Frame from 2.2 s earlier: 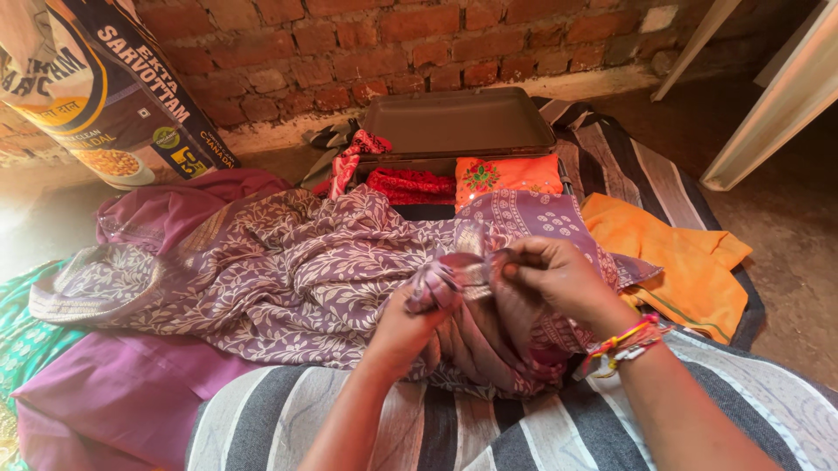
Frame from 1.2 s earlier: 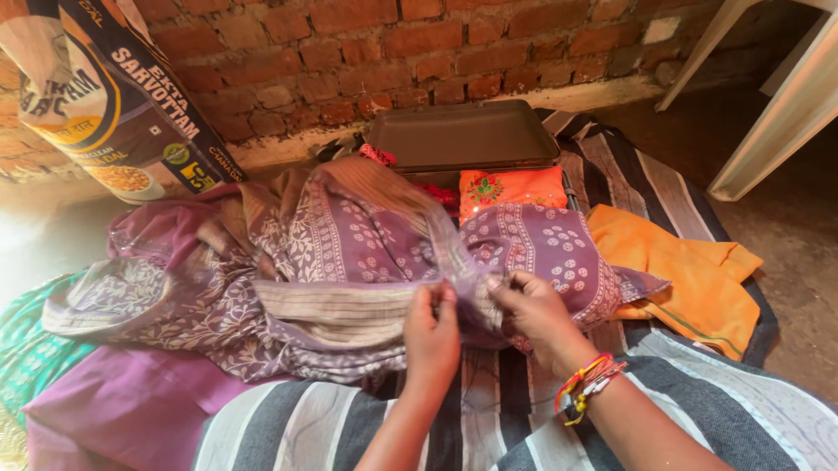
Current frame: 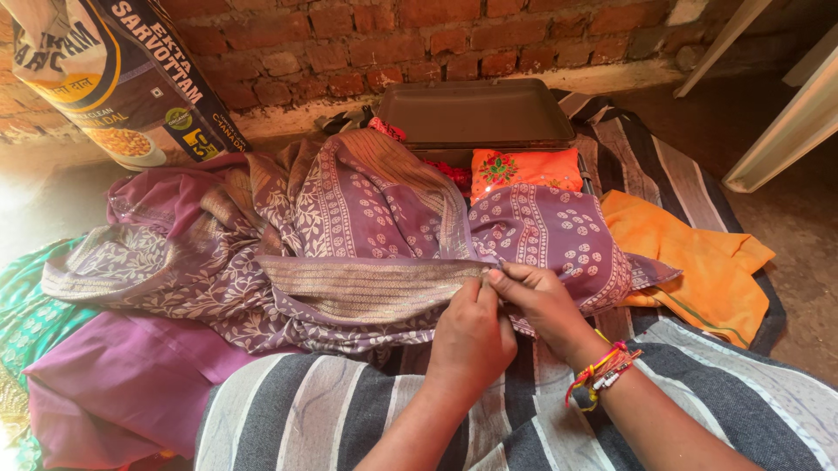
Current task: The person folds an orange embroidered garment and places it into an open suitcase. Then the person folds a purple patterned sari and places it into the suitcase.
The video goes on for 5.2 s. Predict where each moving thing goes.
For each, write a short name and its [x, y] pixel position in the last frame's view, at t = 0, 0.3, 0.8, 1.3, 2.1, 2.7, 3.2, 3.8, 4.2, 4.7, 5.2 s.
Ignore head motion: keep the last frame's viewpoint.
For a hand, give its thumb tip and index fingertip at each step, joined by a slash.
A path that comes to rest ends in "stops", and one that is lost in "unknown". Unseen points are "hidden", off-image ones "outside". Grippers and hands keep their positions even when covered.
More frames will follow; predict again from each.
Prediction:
purple patterned sari: [360, 246] [362, 248] [362, 248] [360, 243] [349, 245] [394, 258] [412, 273] [416, 276] [408, 283] [403, 281] [400, 281]
left hand: [500, 310]/[495, 282] [488, 290]/[485, 264] [479, 288]/[475, 281] [468, 271]/[464, 264] [441, 238]/[466, 208] [416, 234]/[412, 220] [433, 316]/[446, 311] [390, 253]/[387, 252] [373, 254]/[369, 260] [371, 257]/[364, 259] [358, 258]/[355, 263]
right hand: [497, 274]/[483, 282] [513, 265]/[502, 279] [525, 280]/[513, 280] [541, 261]/[514, 255] [565, 267]/[568, 280] [614, 231]/[604, 231] [726, 164]/[697, 163] [644, 206]/[627, 211] [628, 207]/[618, 211] [635, 206]/[624, 211] [627, 211]/[617, 216]

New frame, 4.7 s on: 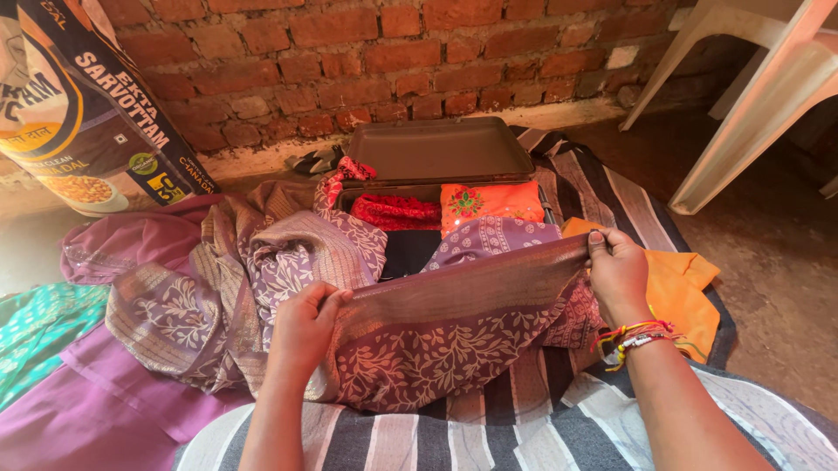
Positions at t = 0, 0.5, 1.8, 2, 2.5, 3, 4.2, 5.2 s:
purple patterned sari: [380, 317] [377, 317] [366, 312] [357, 315] [363, 316] [377, 313] [391, 298] [398, 315]
left hand: [346, 294]/[339, 297] [334, 296]/[330, 301] [468, 312]/[462, 315] [470, 313]/[463, 318] [489, 322]/[476, 314] [446, 303]/[453, 314] [438, 333]/[434, 324] [347, 343]/[342, 345]
right hand: [593, 233]/[583, 237] [587, 237]/[578, 242] [476, 320]/[464, 316] [476, 318]/[473, 322] [539, 285]/[528, 278] [612, 245]/[595, 243] [607, 247]/[607, 245] [592, 315]/[594, 320]

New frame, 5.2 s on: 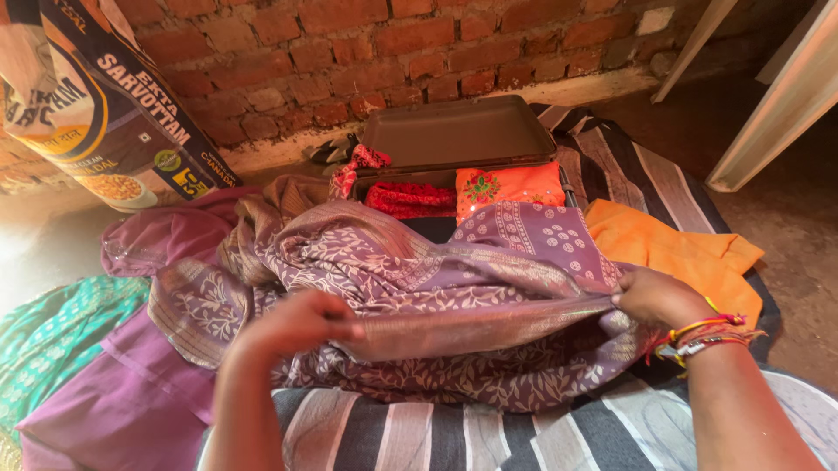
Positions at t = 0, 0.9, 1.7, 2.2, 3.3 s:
purple patterned sari: [412, 301] [417, 306] [390, 304] [383, 308] [375, 292]
left hand: [360, 329]/[356, 331] [396, 227]/[410, 222] [285, 295]/[283, 289] [279, 296]/[275, 298] [575, 229]/[561, 229]
right hand: [615, 300]/[618, 304] [627, 305]/[630, 312] [615, 236]/[615, 233] [625, 238]/[625, 236] [581, 263]/[559, 243]

